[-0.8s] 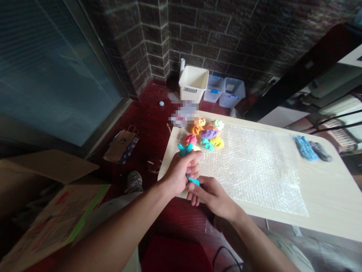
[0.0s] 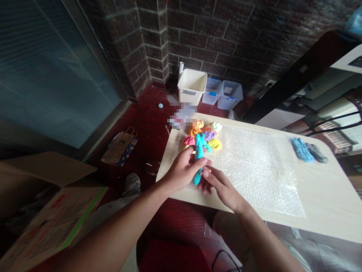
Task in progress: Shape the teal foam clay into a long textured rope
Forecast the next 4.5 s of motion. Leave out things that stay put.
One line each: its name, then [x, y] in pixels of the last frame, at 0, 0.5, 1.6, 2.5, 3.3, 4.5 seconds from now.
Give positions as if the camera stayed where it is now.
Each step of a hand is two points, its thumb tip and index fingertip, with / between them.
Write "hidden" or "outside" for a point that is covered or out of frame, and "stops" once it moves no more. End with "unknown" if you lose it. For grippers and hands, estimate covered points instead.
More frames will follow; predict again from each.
teal foam clay: [199, 156] [212, 167] [201, 187] [206, 165] [194, 161] [204, 172]
left hand: [209, 160]/[207, 154] [214, 172]/[213, 179] [214, 172]/[214, 175] [208, 167]/[205, 171] [210, 163]/[201, 158] [215, 185]/[212, 174]
right hand: [203, 171]/[200, 181] [216, 163]/[213, 169] [214, 167]/[208, 169] [217, 167]/[219, 162] [222, 173]/[215, 166] [209, 171]/[207, 165]

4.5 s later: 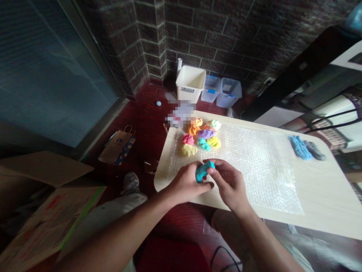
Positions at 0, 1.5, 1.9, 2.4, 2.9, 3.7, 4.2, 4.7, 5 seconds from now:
teal foam clay: [203, 171] [226, 167] [216, 171] [216, 171] [209, 170] [210, 171] [206, 181] [208, 167] [206, 168]
left hand: [214, 184]/[211, 173] [215, 174]/[213, 180] [215, 171]/[210, 162] [221, 182]/[215, 163] [209, 167]/[214, 161] [214, 169]/[212, 160] [211, 168]/[209, 161] [216, 172]/[210, 177] [211, 171]/[207, 179]
right hand: [208, 170]/[206, 163] [223, 151]/[230, 172] [225, 153]/[209, 168] [216, 161]/[211, 170] [214, 162]/[202, 169] [221, 162]/[209, 170] [211, 164]/[212, 178] [213, 165]/[211, 171] [211, 165]/[211, 173]

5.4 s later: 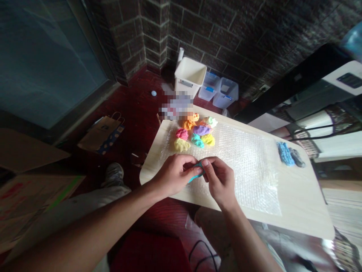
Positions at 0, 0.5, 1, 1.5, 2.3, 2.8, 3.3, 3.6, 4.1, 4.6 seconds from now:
teal foam clay: [197, 169] [203, 169] [204, 174] [204, 175] [200, 178] [194, 165] [186, 152] [189, 158] [189, 162] [189, 164]
left hand: [206, 169]/[200, 175] [213, 173]/[208, 177] [218, 185]/[209, 191] [217, 190]/[208, 194] [219, 201]/[202, 196] [211, 171]/[196, 180] [191, 149]/[193, 152] [191, 156]/[196, 156] [194, 153]/[198, 155] [195, 155]/[195, 162]
right hand: [204, 161]/[200, 167] [212, 158]/[208, 164] [213, 157]/[209, 165] [213, 159]/[209, 164] [203, 174]/[197, 166] [218, 162]/[205, 153] [198, 168]/[201, 169] [185, 179]/[190, 181] [186, 179]/[191, 182] [186, 180]/[194, 168]

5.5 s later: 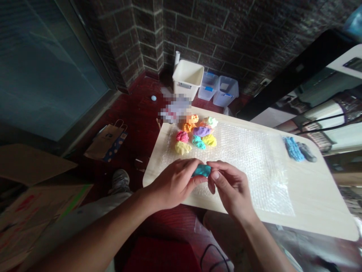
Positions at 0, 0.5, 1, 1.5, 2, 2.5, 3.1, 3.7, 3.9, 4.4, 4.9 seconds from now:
teal foam clay: [201, 171] [200, 171] [198, 172] [198, 176] [198, 168] [196, 158] [204, 166] [203, 165] [198, 166] [188, 161] [177, 151]
left hand: [207, 177]/[204, 175] [209, 177]/[205, 181] [210, 179]/[206, 183] [207, 185]/[205, 185] [206, 175]/[200, 178] [199, 153]/[197, 162] [201, 171]/[199, 174] [205, 171]/[203, 171] [202, 174]/[199, 171] [208, 173]/[192, 177] [197, 153]/[182, 168]
right hand: [212, 172]/[209, 163] [209, 177]/[206, 165] [208, 180]/[204, 168] [206, 181]/[202, 169] [213, 165]/[209, 160] [198, 173]/[197, 173] [205, 172]/[205, 165] [211, 168]/[210, 152] [207, 168]/[206, 164] [222, 162]/[211, 156] [206, 169]/[197, 166]

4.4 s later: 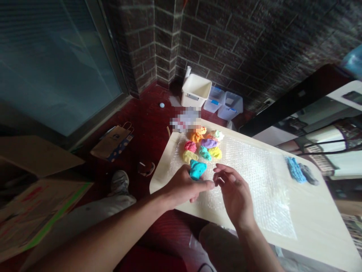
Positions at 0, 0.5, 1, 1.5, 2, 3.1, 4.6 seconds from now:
teal foam clay: [197, 171] [188, 161] [190, 166] [204, 168] [210, 177] [221, 190] [229, 186]
left hand: [215, 184]/[200, 186] [207, 164]/[191, 177] [203, 158]/[197, 169] [217, 176]/[207, 173] [218, 179]/[209, 180] [210, 172]/[211, 172] [220, 197]/[214, 191]
right hand: [229, 175]/[218, 168] [213, 180]/[204, 177] [206, 184]/[198, 181] [210, 183]/[204, 181] [214, 184]/[200, 186] [207, 180]/[209, 195] [230, 169]/[223, 187]

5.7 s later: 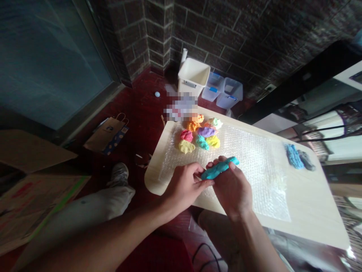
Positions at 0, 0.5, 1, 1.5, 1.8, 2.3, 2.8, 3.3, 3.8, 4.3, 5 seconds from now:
teal foam clay: [219, 168] [229, 180] [229, 179] [229, 177] [227, 176] [241, 172] [243, 168] [241, 168] [237, 168] [215, 170] [202, 158]
left hand: [215, 183]/[207, 181] [222, 198]/[212, 188] [215, 197]/[213, 190] [215, 193]/[216, 182] [216, 191]/[213, 183] [213, 188]/[210, 189] [221, 199]/[214, 195] [219, 200]/[213, 200] [221, 199]/[211, 204] [217, 180]/[209, 165] [209, 157]/[208, 152]
right hand: [230, 163]/[223, 160] [221, 164]/[231, 183] [220, 162]/[225, 187] [219, 163]/[215, 178] [226, 165]/[222, 178] [225, 162]/[231, 180] [228, 163]/[235, 181] [226, 163]/[234, 183] [225, 161]/[231, 180] [201, 176]/[206, 171] [200, 177]/[198, 173]

